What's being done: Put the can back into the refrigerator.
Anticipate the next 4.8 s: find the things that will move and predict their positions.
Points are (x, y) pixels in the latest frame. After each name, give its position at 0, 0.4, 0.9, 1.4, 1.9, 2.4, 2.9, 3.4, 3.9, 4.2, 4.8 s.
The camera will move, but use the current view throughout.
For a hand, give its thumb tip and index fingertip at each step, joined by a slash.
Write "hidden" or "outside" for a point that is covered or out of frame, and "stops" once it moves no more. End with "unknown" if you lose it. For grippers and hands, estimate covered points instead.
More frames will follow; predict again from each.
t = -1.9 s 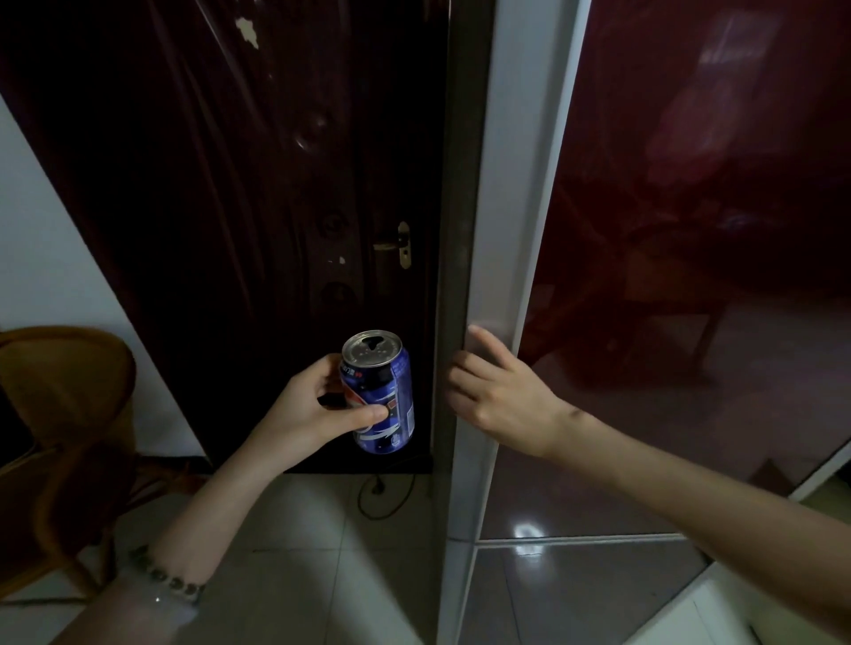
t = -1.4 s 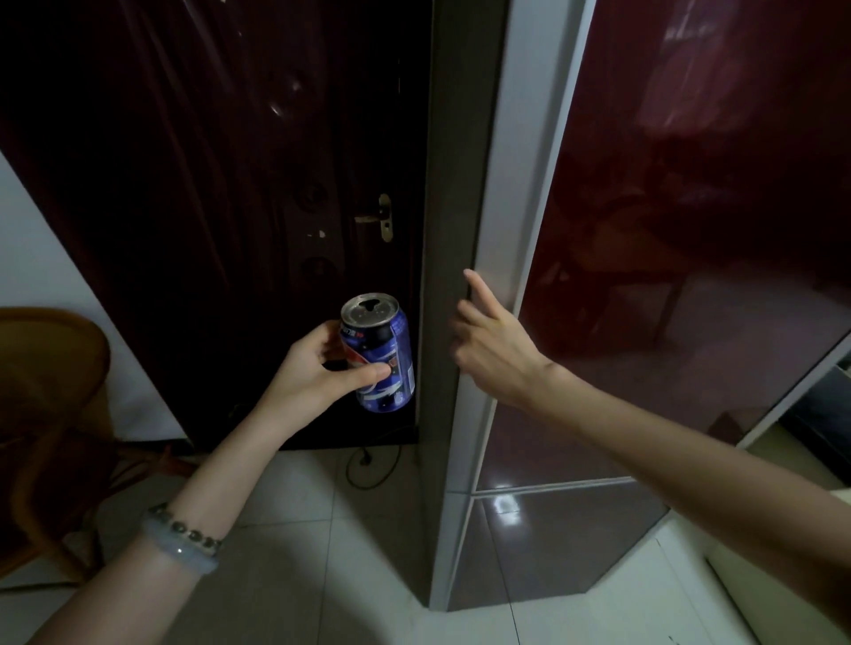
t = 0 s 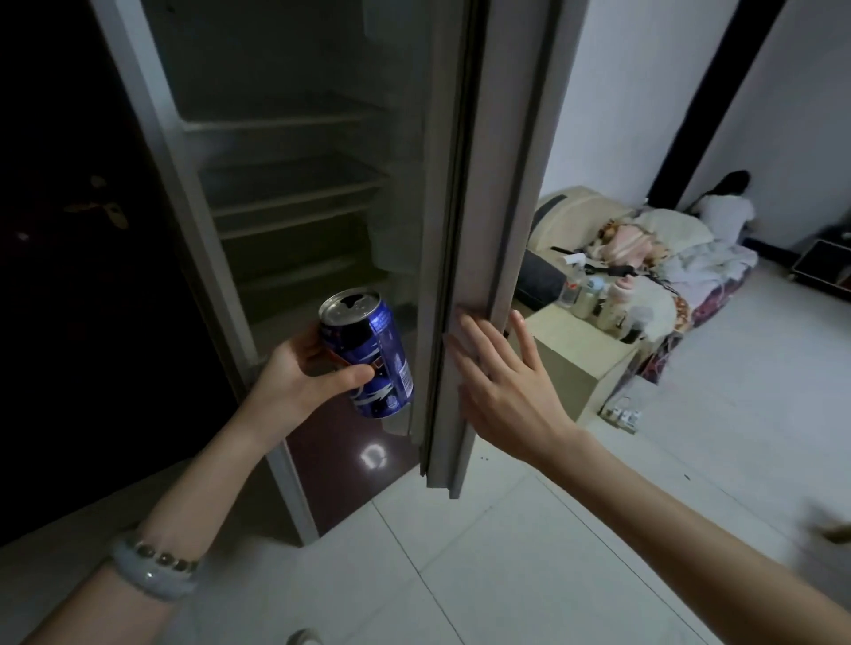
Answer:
blue Pepsi can: (366, 354) (486, 346) (578, 297) (603, 230) (617, 209) (630, 198) (643, 178) (660, 144) (647, 165) (643, 169) (664, 163)
dark red upper refrigerator door: (468, 239) (562, 213) (601, 175) (603, 151) (594, 143) (592, 145) (621, 124) stops
left hand: (373, 382)/(364, 333) (498, 369)/(479, 319) (593, 315)/(567, 279) (623, 248)/(597, 223) (632, 220)/(607, 208) (647, 204)/(618, 195) (654, 182)/(633, 178) (670, 156)/(653, 139) (659, 177)/(641, 164) (659, 181)/(634, 169) (682, 207)/(667, 181)
right hand: (473, 386)/(452, 341) (563, 384)/(579, 317) (633, 355)/(677, 287) (679, 286)/(716, 251) (689, 260)/(714, 230) (687, 251)/(711, 221) (699, 191)/(690, 166) (676, 171)/(663, 145) (665, 178)/(643, 182) (659, 180)/(645, 190) (729, 196)/(715, 175)

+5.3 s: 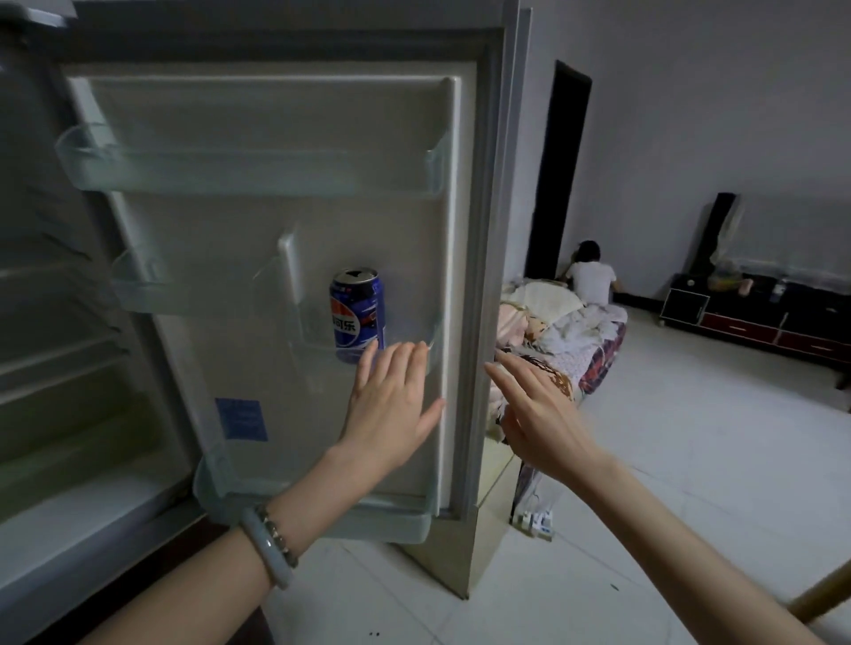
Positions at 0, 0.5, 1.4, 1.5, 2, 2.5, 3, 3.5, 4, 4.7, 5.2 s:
dark red upper refrigerator door: (306, 282) (356, 312) (131, 467) (78, 482) outside outside outside outside outside outside outside
left hand: (442, 394)/(419, 340) (404, 430)/(382, 374) outside outside outside outside outside outside outside outside outside
right hand: (516, 410)/(492, 363) (530, 437)/(502, 387) outside/(212, 624) outside outside outside outside outside outside outside outside

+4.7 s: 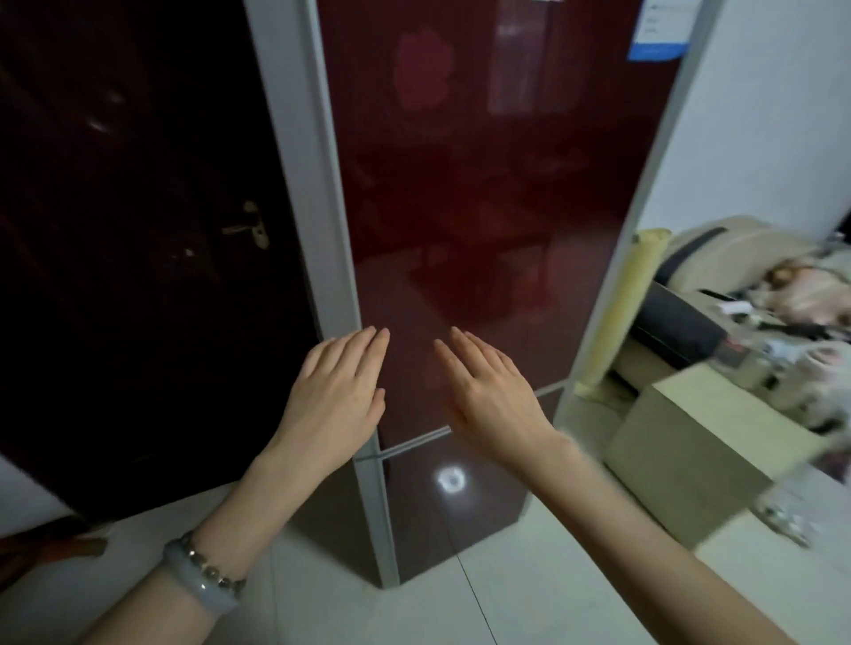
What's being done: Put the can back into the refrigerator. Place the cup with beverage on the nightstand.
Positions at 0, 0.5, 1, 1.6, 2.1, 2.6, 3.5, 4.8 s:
left hand: (378, 395)/(377, 334) outside/(683, 576) unknown
right hand: (454, 409)/(447, 354) outside unknown

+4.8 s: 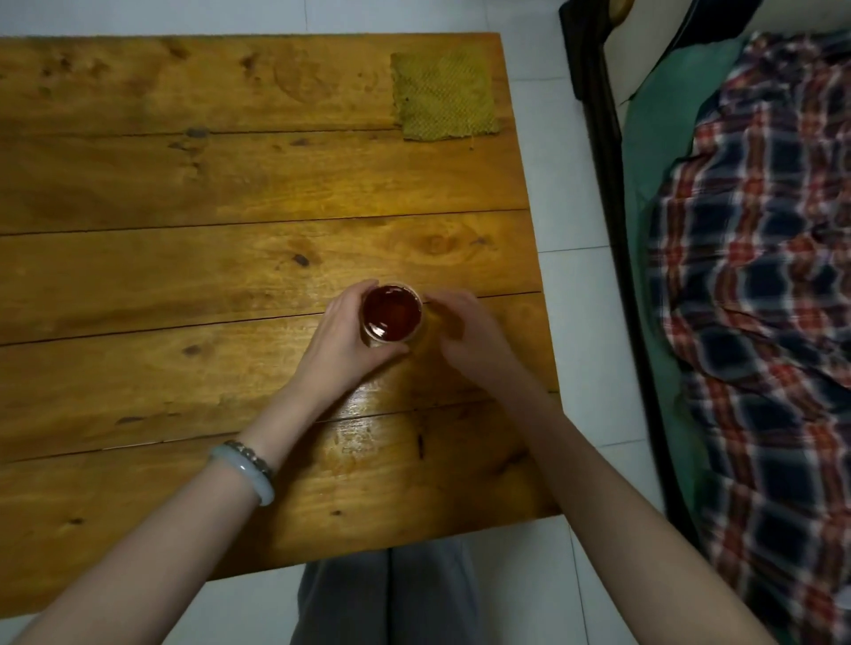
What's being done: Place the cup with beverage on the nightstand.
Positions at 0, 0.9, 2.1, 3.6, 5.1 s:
clear cup of brown beverage: (391, 315) (229, 257) hidden hidden hidden
left hand: (409, 351)/(375, 281) (278, 331)/(177, 195) unknown
right hand: (440, 342)/(425, 304) (390, 289)/(277, 216) unknown

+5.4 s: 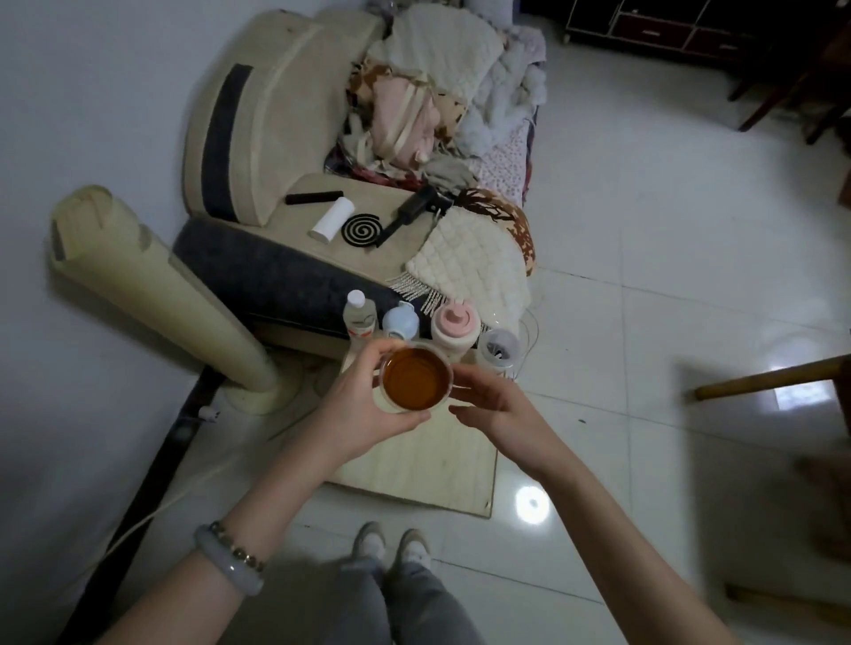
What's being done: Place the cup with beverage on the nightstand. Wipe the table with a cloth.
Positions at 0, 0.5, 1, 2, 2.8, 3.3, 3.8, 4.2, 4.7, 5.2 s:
clear cup of brown beverage: (415, 379) (419, 387) (422, 417) (424, 420) (424, 420) hidden hidden hidden hidden hidden
left hand: (431, 414)/(410, 344) (427, 415)/(420, 364) (430, 437)/(424, 397) (431, 430)/(434, 372) (681, 635)/(816, 593) outside outside unknown
right hand: (464, 416)/(435, 370) (454, 420)/(438, 384) (443, 439)/(433, 412) (457, 441)/(459, 406) outside outside unknown

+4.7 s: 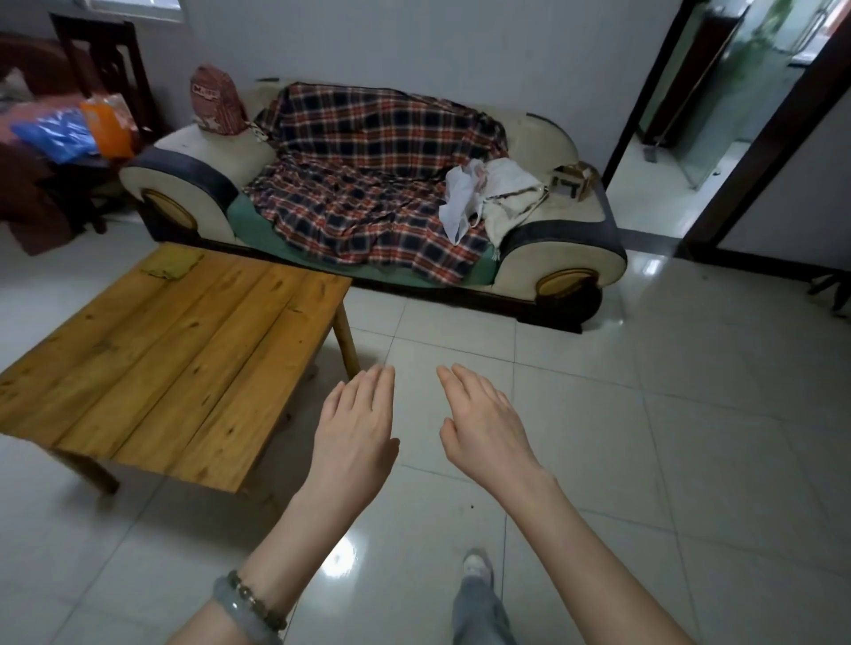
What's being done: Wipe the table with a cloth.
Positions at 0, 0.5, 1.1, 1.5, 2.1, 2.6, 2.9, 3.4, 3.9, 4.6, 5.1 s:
yellow-green cloth: (173, 262) (173, 262) (173, 262) (173, 262) (173, 262) (173, 262) (171, 262) (175, 270) (199, 275) (266, 282) (237, 327)
left hand: (387, 465)/(381, 385) (404, 312)/(386, 258) (337, 269)/(302, 227) (273, 237)/(239, 203) (220, 232)/(186, 208) (192, 253)/(165, 256) (197, 278)/(174, 287) (193, 285)/(169, 291) (213, 300)/(190, 312) (275, 322)/(238, 346) (281, 333)/(244, 362)
right hand: (452, 413)/(440, 357) (434, 274)/(418, 244) (346, 223)/(325, 201) (283, 204)/(261, 185) (223, 204)/(198, 191) (197, 240)/(178, 235) (178, 269)/(168, 264) (161, 271)/(153, 269) (192, 271)/(181, 273) (258, 283)/(245, 283) (243, 330)/(225, 333)

